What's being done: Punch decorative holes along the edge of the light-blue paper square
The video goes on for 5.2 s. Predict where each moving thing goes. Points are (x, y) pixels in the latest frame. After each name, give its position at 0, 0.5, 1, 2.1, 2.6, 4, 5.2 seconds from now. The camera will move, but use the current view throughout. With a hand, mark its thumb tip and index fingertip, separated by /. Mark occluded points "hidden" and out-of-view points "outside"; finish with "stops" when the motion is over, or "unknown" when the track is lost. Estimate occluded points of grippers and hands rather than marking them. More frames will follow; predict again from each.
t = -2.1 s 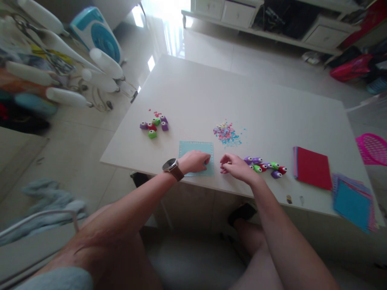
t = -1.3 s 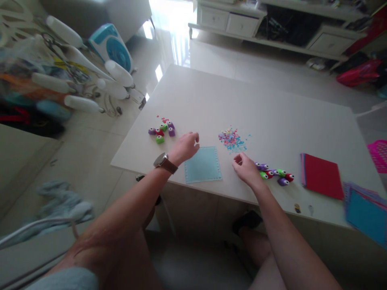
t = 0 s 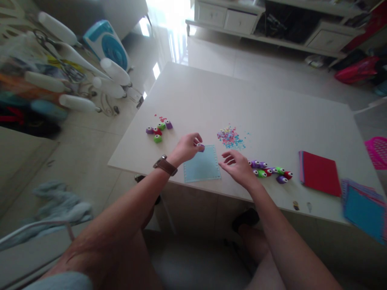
purple craft punch: (201, 147) (220, 164) (227, 164) (224, 170) (222, 171) (218, 174) (227, 170)
left hand: (203, 148)/(202, 145) (225, 166)/(218, 158) (206, 189)/(209, 185) (208, 179)/(210, 181) (208, 180)/(210, 180) (209, 176)/(209, 173) (209, 179)/(210, 172)
right hand: (219, 163)/(222, 158) (220, 166)/(219, 164) (229, 169)/(226, 165) (225, 174)/(225, 171) (225, 175)/(223, 173) (218, 174)/(218, 174) (228, 174)/(226, 169)

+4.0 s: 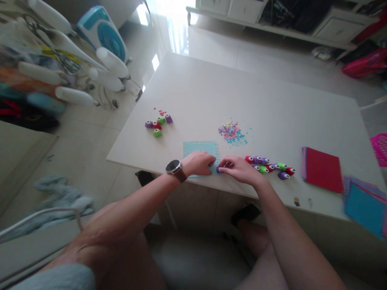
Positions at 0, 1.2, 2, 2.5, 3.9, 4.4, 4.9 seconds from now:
light-blue paper square: (201, 158) (202, 157) (201, 157) (201, 158) (246, 190) outside outside
purple craft punch: (219, 169) (228, 165) hidden hidden hidden (240, 159) (240, 159)
left hand: (210, 171)/(209, 168) (210, 175)/(210, 167) (211, 175)/(210, 167) (211, 175)/(210, 167) (212, 214)/(219, 209) (217, 235)/(225, 233) (252, 193)/(257, 192)
right hand: (219, 169)/(219, 170) (229, 170)/(227, 165) (231, 161)/(227, 156) (231, 160)/(226, 152) (242, 181)/(243, 176) outside outside

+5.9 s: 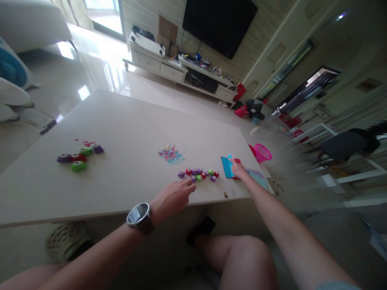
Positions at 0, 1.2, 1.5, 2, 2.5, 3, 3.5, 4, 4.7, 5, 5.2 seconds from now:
bright pink paper square: hidden (226, 166) (227, 166) (230, 165) (232, 164) (225, 157) (195, 170) (163, 184) (156, 177) (150, 180) (150, 183)
left hand: (183, 195)/(193, 196) (185, 199)/(193, 200) (185, 199)/(192, 201) (184, 197)/(192, 198) (182, 197)/(191, 198) (182, 193)/(190, 193) (188, 188)/(189, 178) (156, 194)/(159, 180) (153, 202)/(165, 182) (154, 201)/(165, 187) (154, 203)/(164, 190)
right hand: (230, 166)/(230, 161) (229, 169)/(227, 162) (226, 171)/(226, 163) (230, 168)/(229, 169) (231, 165)/(231, 168) (229, 156)/(227, 159) (215, 174)/(218, 179) (233, 244)/(231, 239) (239, 284)/(230, 263) (232, 279)/(225, 267) (230, 278)/(223, 267)

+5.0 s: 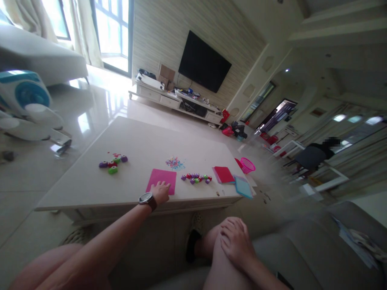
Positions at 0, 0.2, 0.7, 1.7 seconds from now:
bright pink paper square: (161, 181) (161, 183) (162, 188) (159, 190)
left hand: (165, 196)/(171, 187) (165, 198)/(171, 190) (167, 202)/(172, 193) (174, 198)/(179, 188)
right hand: (223, 242)/(219, 236) (222, 242)/(218, 237) (211, 236)/(210, 235) (204, 165)/(204, 162)

